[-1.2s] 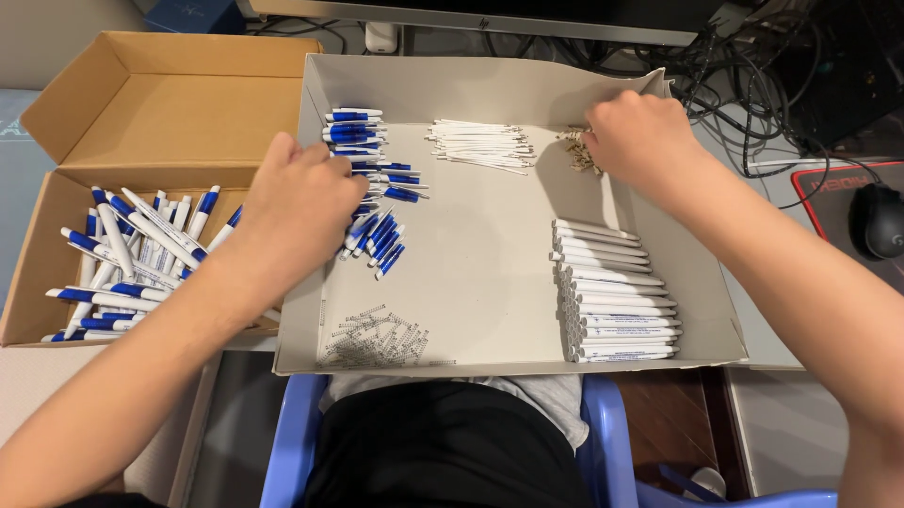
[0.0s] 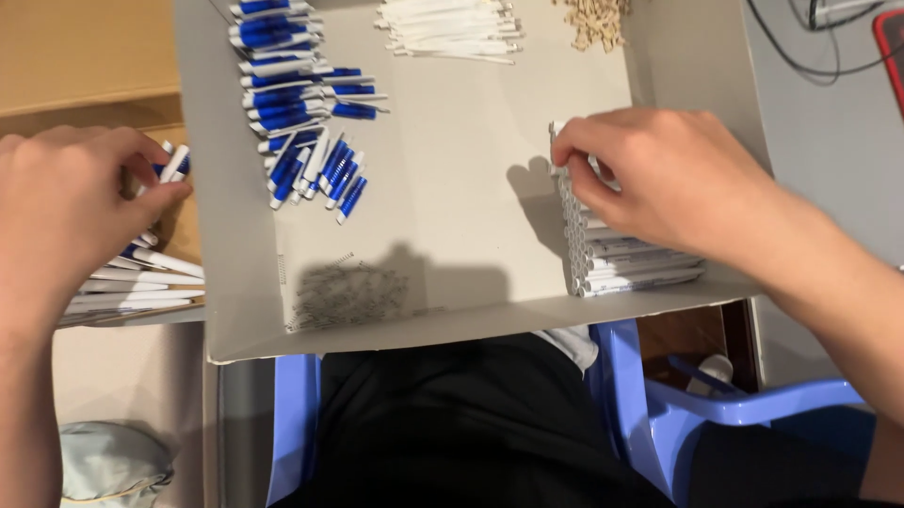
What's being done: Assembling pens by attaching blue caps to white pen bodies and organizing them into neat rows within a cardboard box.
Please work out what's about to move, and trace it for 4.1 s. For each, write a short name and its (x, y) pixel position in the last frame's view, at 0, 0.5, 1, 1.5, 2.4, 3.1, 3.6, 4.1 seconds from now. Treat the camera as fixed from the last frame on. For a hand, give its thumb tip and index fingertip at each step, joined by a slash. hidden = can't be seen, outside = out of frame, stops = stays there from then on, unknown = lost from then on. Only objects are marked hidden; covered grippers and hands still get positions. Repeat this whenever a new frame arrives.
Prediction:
white pen with blue cap: hidden (70, 167) (211, 110) (471, 169) (473, 201) (473, 202) (475, 198) (479, 191)
left hand: (181, 187)/(155, 169) (70, 141)/(50, 168) (165, 136)/(149, 128) (428, 205)/(412, 181) (416, 231)/(422, 222) (409, 233)/(418, 222) (415, 228)/(416, 217) (413, 218)/(418, 241)
right hand: (586, 166)/(570, 162) (580, 163)/(563, 161) (556, 144)/(542, 129) (529, 165)/(516, 163) (532, 185)/(547, 205) (536, 187)/(545, 205) (534, 188)/(539, 200) (533, 178)/(536, 194)

